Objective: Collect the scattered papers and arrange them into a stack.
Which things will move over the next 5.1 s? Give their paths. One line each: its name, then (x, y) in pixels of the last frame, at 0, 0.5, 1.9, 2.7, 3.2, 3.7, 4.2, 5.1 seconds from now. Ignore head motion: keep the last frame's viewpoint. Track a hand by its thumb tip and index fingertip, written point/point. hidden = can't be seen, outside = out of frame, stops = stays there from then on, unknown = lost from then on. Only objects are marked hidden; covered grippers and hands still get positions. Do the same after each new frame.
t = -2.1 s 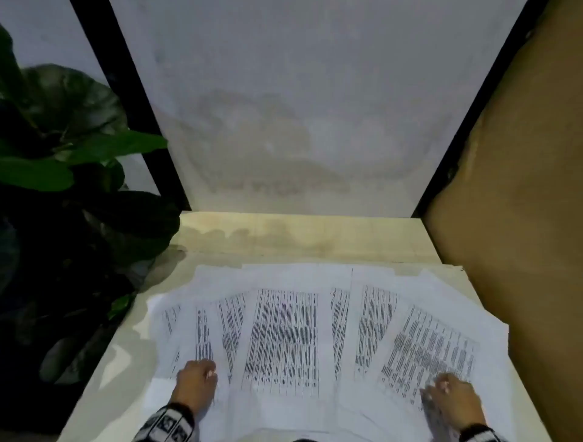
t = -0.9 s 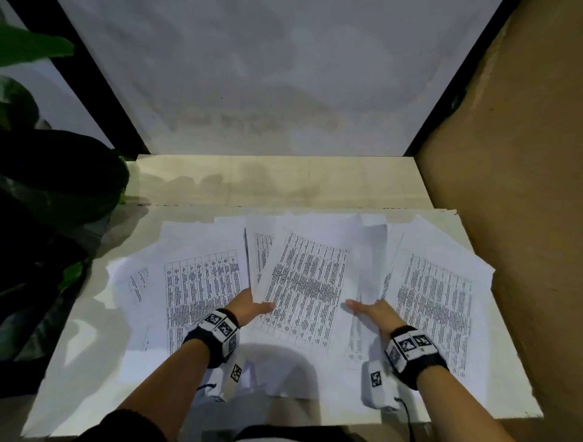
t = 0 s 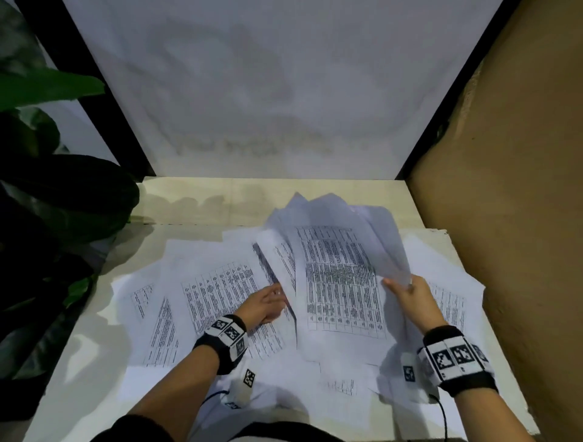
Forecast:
stack of printed papers: (339, 278) (346, 254) (308, 269) (299, 265) (299, 235) (306, 300) (303, 290) (293, 283)
left hand: (287, 307)/(285, 288) (297, 256)/(285, 252) (272, 262)/(273, 254) (257, 281)/(254, 285) (278, 282)/(265, 275) (273, 304)/(269, 275) (266, 280)/(263, 258) (271, 307)/(256, 267)
right hand: (383, 277)/(384, 279) (405, 262)/(415, 259) (345, 267)/(350, 259) (345, 286)/(346, 278) (341, 272)/(342, 258) (353, 274)/(355, 254) (346, 267)/(356, 249) (329, 271)/(333, 256)

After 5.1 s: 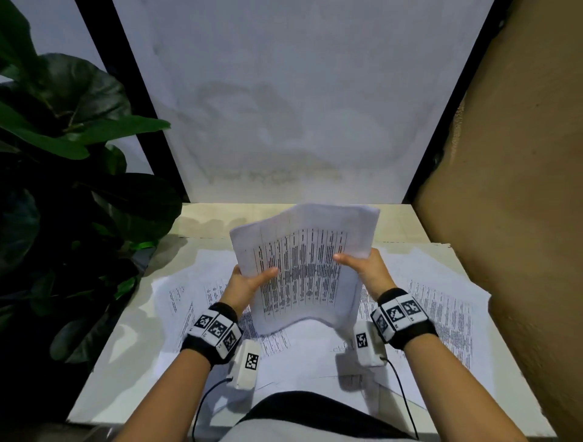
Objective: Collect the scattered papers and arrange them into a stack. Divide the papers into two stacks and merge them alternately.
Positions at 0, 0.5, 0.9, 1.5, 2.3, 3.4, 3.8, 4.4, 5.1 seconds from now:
stack of printed papers: (302, 270) (303, 273) (313, 264) (307, 259) (307, 264) (283, 263) (326, 249) (314, 260) (308, 256)
small bunch of printed sheets: (445, 324) (445, 324) (445, 324) (418, 319) (416, 320) (391, 239) hidden hidden hidden
left hand: (284, 271)/(273, 254) (287, 266)/(276, 245) (285, 267)/(285, 273) (286, 262)/(278, 268) (285, 269)/(284, 277) (284, 264)/(278, 271) (286, 252)/(287, 249) (286, 240)/(286, 233) (286, 241)/(279, 228)
right hand: (331, 256)/(335, 246) (330, 259)/(335, 251) (367, 253)/(372, 247) (429, 338)/(461, 350) (439, 345)/(457, 347) (414, 265)/(417, 260) (356, 269)/(362, 253) (343, 242)/(349, 233) (335, 246)/(337, 243)

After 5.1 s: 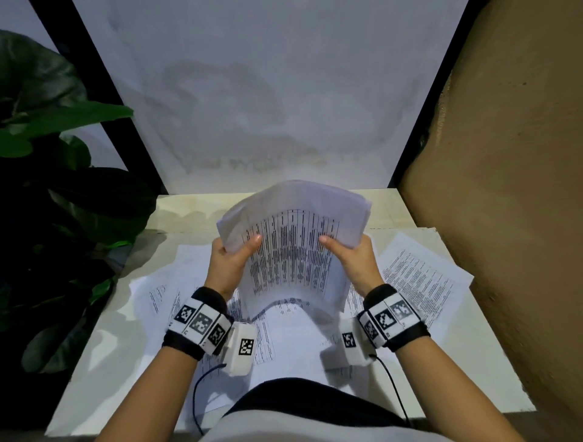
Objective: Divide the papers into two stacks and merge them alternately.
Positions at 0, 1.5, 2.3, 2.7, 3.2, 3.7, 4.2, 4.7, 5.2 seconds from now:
stack of printed papers: (291, 252) (243, 265) (253, 263) (263, 262) (290, 244) (290, 210) (295, 252) (294, 263) (294, 261)
loose bunch of printed sheets: hidden (322, 274) (380, 242) (415, 168) (322, 222) hidden hidden hidden hidden
left hand: (268, 238)/(260, 224) (216, 282)/(212, 289) (227, 281)/(223, 290) (237, 275)/(233, 286) (236, 236)/(261, 241) (264, 237)/(252, 228) (269, 241)/(257, 226) (262, 229)/(265, 210) (243, 203)/(260, 210)
right hand: (320, 240)/(322, 236) (315, 318)/(341, 301) (407, 266)/(415, 267) (437, 213)/(441, 209) (336, 256)/(341, 241) (338, 236)/(344, 226) (327, 232)/(331, 218) (341, 194)/(340, 224) (345, 198)/(341, 215)

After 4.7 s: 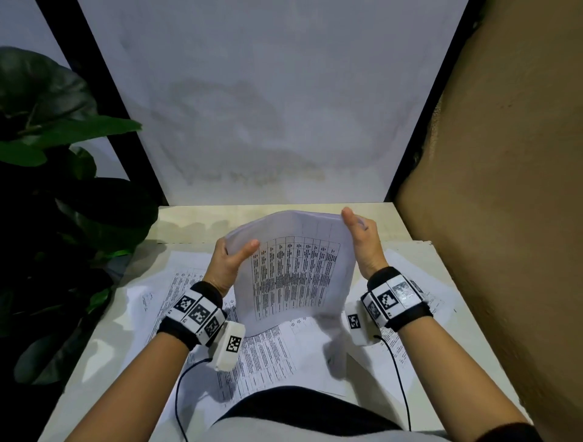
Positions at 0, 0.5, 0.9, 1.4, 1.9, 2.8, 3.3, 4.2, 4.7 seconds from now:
stack of printed papers: (293, 272) (293, 270) (293, 268) (289, 275) (292, 265) (251, 273) (242, 278) (254, 282) (258, 282)
fanned bunch of printed sheets: (424, 293) (424, 293) (424, 293) (424, 293) (424, 293) (349, 284) (325, 278) (372, 250) (402, 187)
left hand: (263, 237)/(265, 220) (245, 212)/(261, 220) (268, 238)/(260, 231) (255, 258)/(252, 247) (254, 272)/(253, 283) (223, 277)/(219, 283) (214, 282)/(207, 287) (224, 286)/(221, 293) (232, 281)/(225, 285)
right hand: (338, 205)/(338, 234) (342, 210)/(338, 226) (317, 244)/(320, 237) (314, 248)/(315, 239) (328, 237)/(327, 232) (354, 301)/(369, 302) (350, 304)/(360, 303) (412, 270)/(419, 268) (435, 235)/(437, 232)

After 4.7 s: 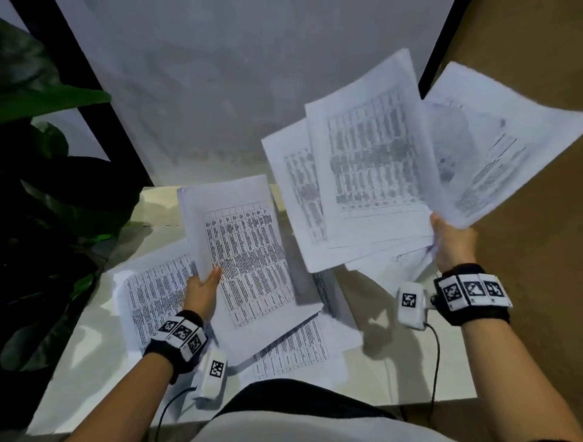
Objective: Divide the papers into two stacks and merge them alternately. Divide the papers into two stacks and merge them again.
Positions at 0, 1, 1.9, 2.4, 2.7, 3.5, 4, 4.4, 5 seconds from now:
stack of printed papers: (248, 264) (274, 205) (271, 188) (298, 236) (297, 245) (293, 242) (281, 231) (280, 244) (278, 237)
left hand: (220, 264)/(213, 268) (216, 228)/(236, 223) (249, 236)/(239, 228) (255, 242)/(252, 235) (263, 256)/(247, 232) (266, 242)/(256, 216) (245, 223)/(245, 224) (257, 235)/(243, 214) (206, 171)/(228, 172)
right hand: (429, 214)/(431, 211) (336, 235)/(339, 223) (322, 226)/(325, 222) (330, 231)/(332, 216) (327, 237)/(328, 213) (314, 232)/(320, 220) (306, 226)/(308, 219) (295, 225)/(302, 206) (336, 163)/(334, 192)

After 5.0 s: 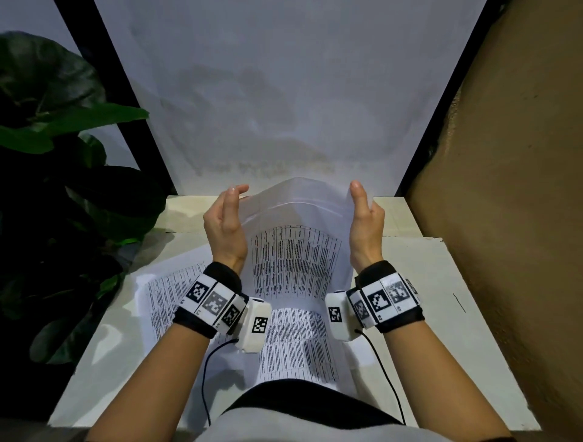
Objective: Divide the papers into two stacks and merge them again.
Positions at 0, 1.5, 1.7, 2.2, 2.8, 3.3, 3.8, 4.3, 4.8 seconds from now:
stack of printed papers: (295, 248) (289, 247) (292, 238) (288, 265) (284, 259) (325, 236) (315, 239) (319, 242) (352, 236)
few overlapping printed sheets: (171, 293) (171, 293) (171, 293) (171, 293) (171, 293) (173, 295) (196, 295) (205, 299) (247, 305)
left hand: (231, 183)/(250, 184) (270, 242)/(259, 230) (272, 243)/(260, 232) (257, 249)/(237, 236) (246, 268)/(243, 260) (186, 316)/(131, 325) (220, 315)/(163, 322) (217, 320)/(174, 334) (245, 332)/(205, 308)
right hand: (353, 180)/(351, 207) (325, 248)/(324, 240) (316, 246)/(320, 238) (316, 241)/(321, 232) (313, 267)/(318, 275) (340, 249)/(346, 258) (333, 253)/(344, 266) (339, 254)/(353, 268) (367, 251)/(371, 256)

